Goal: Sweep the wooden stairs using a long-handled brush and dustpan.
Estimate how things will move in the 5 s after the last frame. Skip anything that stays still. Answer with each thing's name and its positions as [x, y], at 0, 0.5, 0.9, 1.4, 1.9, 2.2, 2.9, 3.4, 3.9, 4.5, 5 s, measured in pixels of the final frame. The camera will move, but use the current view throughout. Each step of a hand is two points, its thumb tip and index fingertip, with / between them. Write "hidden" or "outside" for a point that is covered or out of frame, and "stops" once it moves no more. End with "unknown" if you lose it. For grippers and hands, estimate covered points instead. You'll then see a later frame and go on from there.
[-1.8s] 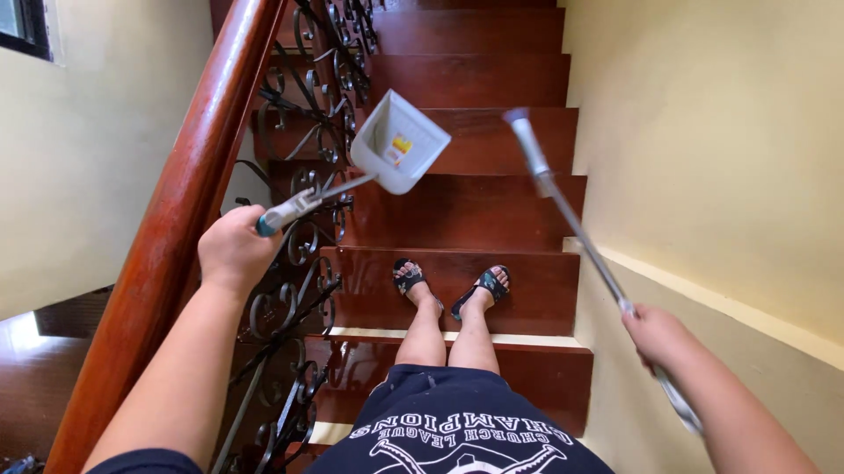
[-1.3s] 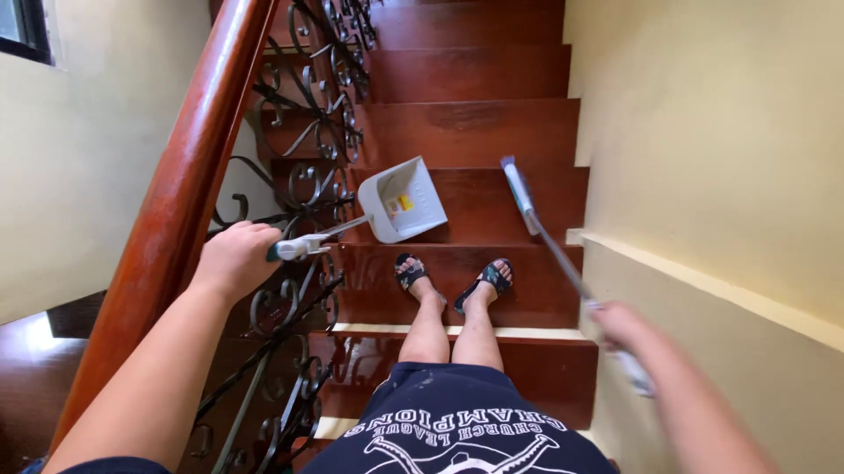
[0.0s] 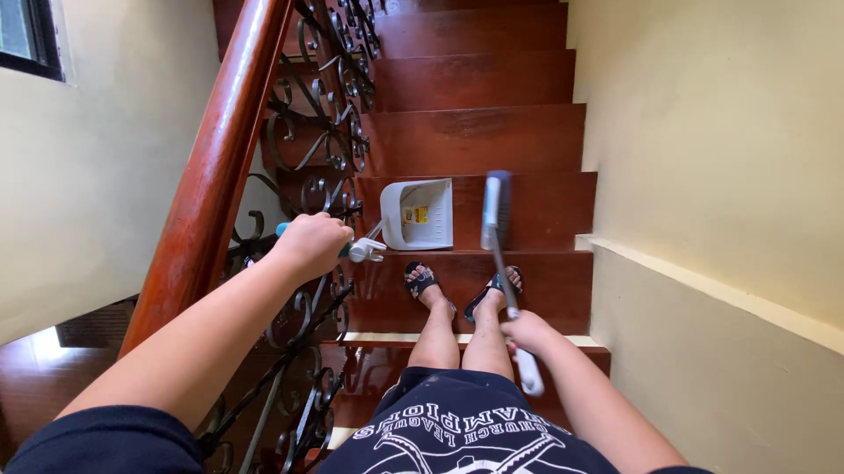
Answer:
grey long-handled dustpan: [414, 216] [416, 213] [399, 211] [402, 214] [400, 217] [394, 218] [527, 162] [502, 168] [478, 41] [439, 58] [463, 64]
long-handled brush with white and teal head: [502, 274] [530, 271] [593, 263] [501, 262] [524, 281] [461, 259] [653, 169] [664, 191] [476, 254] [593, 271] [598, 228]
left hand: [332, 253]/[338, 245] [310, 259]/[318, 251] [303, 256]/[309, 250] [310, 253]/[313, 248] [327, 252]/[331, 250] [331, 255]/[331, 247] [356, 271]/[353, 265] [369, 263]/[368, 259] [360, 239]/[355, 244] [348, 241]/[340, 234] [358, 239]/[354, 236]
right hand: [502, 329]/[507, 328] [578, 337]/[574, 334] [589, 320]/[598, 323] [546, 316]/[544, 315] [516, 332]/[523, 336] [491, 309]/[484, 312] [686, 273]/[681, 263] [681, 285]/[679, 281] [525, 292]/[528, 307] [640, 299]/[654, 312] [692, 234]/[694, 233]

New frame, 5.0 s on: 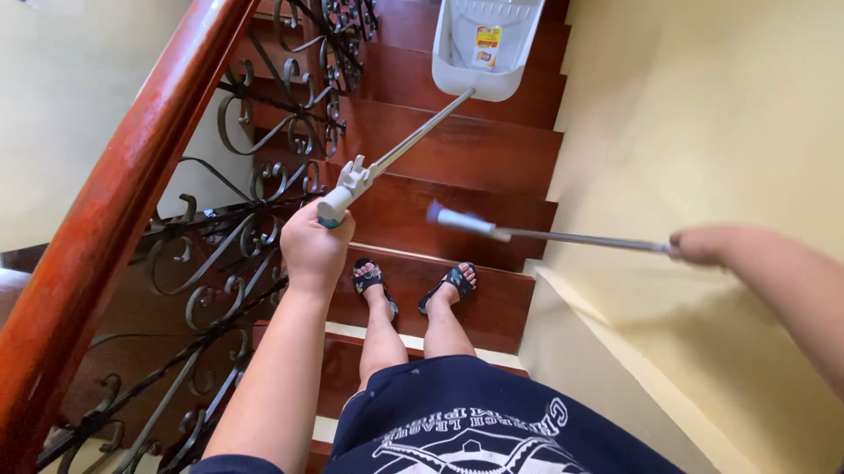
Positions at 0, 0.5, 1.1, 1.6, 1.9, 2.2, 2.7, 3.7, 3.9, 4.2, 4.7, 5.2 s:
grey long-handled dustpan: [483, 50] [482, 53] [461, 52] [488, 55] [488, 36] outside outside [418, 19] [415, 56] [428, 97] [422, 120] [421, 123]
long-handled brush with white and teal head: [580, 240] [606, 239] [620, 208] [627, 183] [592, 182] [509, 198] [392, 186] [507, 219] [547, 225] [598, 198] [570, 239] [524, 226]
left hand: [348, 211]/[344, 207] [336, 218]/[331, 206] [332, 221]/[326, 205] [326, 217]/[322, 201] [316, 199]/[310, 186] [303, 127]/[298, 115] [285, 101]/[281, 91] [282, 107]/[283, 95] [295, 114]/[289, 112] [300, 128]/[292, 127] [312, 160]/[311, 154] [323, 164]/[327, 156]
right hand: [667, 258]/[668, 258] [651, 238]/[675, 234] [679, 222]/[703, 226] [687, 212]/[693, 215] [636, 242]/[648, 254] [544, 233]/[548, 250] [419, 222]/[421, 235] [540, 260]/[534, 273] [589, 280]/[578, 284] [607, 260]/[606, 270] [592, 289]/[588, 295] [509, 285]/[515, 290]

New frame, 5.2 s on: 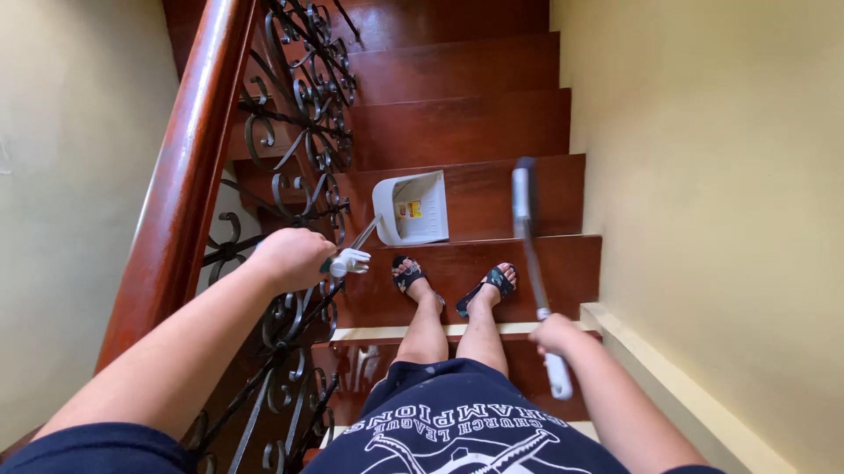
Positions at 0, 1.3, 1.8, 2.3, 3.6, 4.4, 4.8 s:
grey long-handled dustpan: [409, 209] [396, 215] [395, 213] [398, 218] [519, 200] [446, 48] [447, 59]
long-handled brush with white and teal head: [535, 271] [470, 272] [609, 254] [472, 288] [680, 220] [420, 272] [560, 288]
left hand: [318, 274]/[320, 264] [314, 264]/[319, 258] [314, 266]/[317, 260] [323, 266]/[321, 258] [388, 286]/[383, 285] [342, 258]/[336, 264] [325, 259]/[313, 248]
right hand: [531, 337]/[538, 340] [494, 330]/[499, 331] [616, 328]/[624, 329] [485, 349]/[490, 349] [719, 311]/[727, 313] [451, 294]/[460, 311] [604, 316]/[630, 334]

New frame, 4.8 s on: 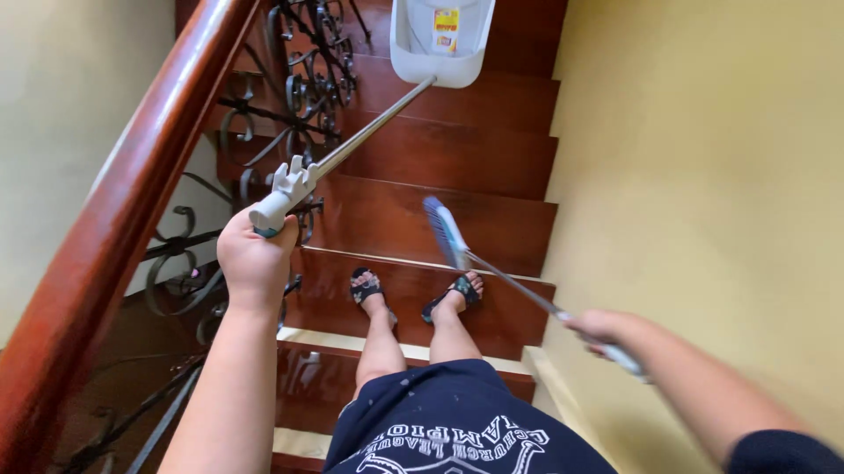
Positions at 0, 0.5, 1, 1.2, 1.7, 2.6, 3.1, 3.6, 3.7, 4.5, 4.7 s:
grey long-handled dustpan: [442, 37] [469, 45] [476, 60] [476, 44] outside outside outside [380, 47] [380, 62] [381, 120] [380, 124]
long-handled brush with white and teal head: [522, 290] [597, 255] [597, 261] [588, 231] [479, 234] [416, 210] [398, 199] [536, 213] [564, 202] [568, 230] [527, 238]
left hand: [294, 216]/[284, 204] [317, 225]/[313, 223] [327, 234]/[320, 232] [320, 222]/[313, 215] [278, 151]/[274, 140] [240, 95]/[236, 97] [234, 103]/[233, 90] [238, 117]/[233, 116] [235, 116]/[233, 121] [262, 159]/[264, 155] [271, 158]/[276, 154]
right hand: [560, 320]/[581, 340] [644, 304]/[654, 317] [642, 289]/[664, 304] [636, 292]/[644, 305] [516, 273]/[533, 293] [435, 245]/[447, 277] [429, 233]/[435, 250] [564, 274]/[564, 293] [577, 255]/[582, 289] [575, 274]/[576, 301] [517, 277]/[518, 287]

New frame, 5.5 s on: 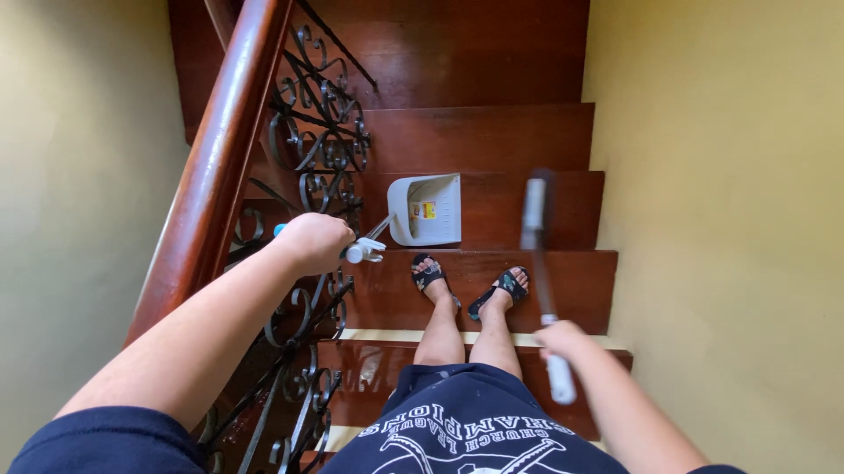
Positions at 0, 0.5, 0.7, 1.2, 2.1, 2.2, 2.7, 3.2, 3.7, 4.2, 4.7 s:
grey long-handled dustpan: [423, 211] [420, 209] [406, 209] [405, 208] [395, 208] [395, 209] [426, 210] [486, 156] [445, 83] [419, 38] [437, 48]
long-handled brush with white and teal head: [542, 283] [542, 283] [608, 282] [477, 272] [483, 272] [456, 271] [545, 241] [636, 218] [556, 265] [464, 270] [535, 221]
left hand: [332, 258]/[340, 251] [325, 265]/[331, 256] [324, 268]/[328, 257] [336, 270]/[332, 258] [331, 266]/[335, 257] [335, 262]/[338, 256] [342, 260]/[342, 256] [365, 273]/[364, 272] [356, 260]/[353, 258] [324, 246]/[318, 229] [327, 259]/[319, 242]
right hand: [536, 339]/[543, 346] [585, 350]/[590, 351] [615, 339]/[623, 352] [501, 323]/[506, 331] [475, 316]/[474, 317] [459, 317]/[460, 320] [602, 323]/[603, 323] [674, 307]/[670, 308] [588, 324]/[598, 331] [495, 291]/[506, 308] [586, 274]/[589, 282]

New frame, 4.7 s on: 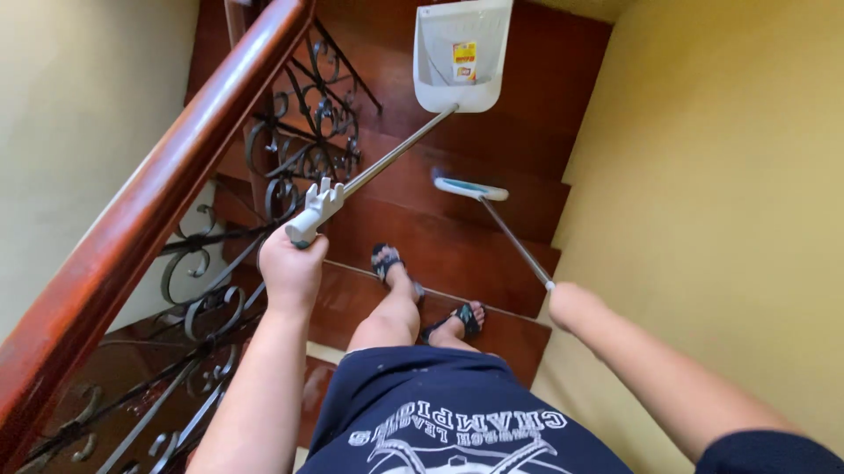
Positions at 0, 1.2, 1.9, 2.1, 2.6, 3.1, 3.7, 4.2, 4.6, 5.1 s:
grey long-handled dustpan: [460, 62] [462, 42] [461, 32] [448, 35] [483, 63] [509, 53] [517, 40] [497, 30] [510, 32] [481, 32]
long-handled brush with white and teal head: [520, 246] [518, 269] [537, 267] [537, 258] [618, 275] [609, 241] [625, 249] [599, 236] [621, 205] [613, 177]
left hand: [322, 235]/[317, 218] [329, 181]/[328, 173] [330, 194]/[327, 181] [324, 198]/[319, 180] [343, 200]/[341, 185] [363, 181]/[362, 169] [367, 169]/[365, 154] [363, 165]/[362, 150] [345, 167]/[345, 151] [344, 150]/[341, 143]
right hand: [560, 304]/[561, 311] [550, 302]/[565, 316] [566, 308]/[580, 319] [583, 322]/[589, 334] [678, 290]/[691, 288] [664, 258]/[687, 266] [671, 257]/[691, 254] [647, 257]/[661, 262] [665, 220]/[682, 220] [632, 253]/[636, 246]

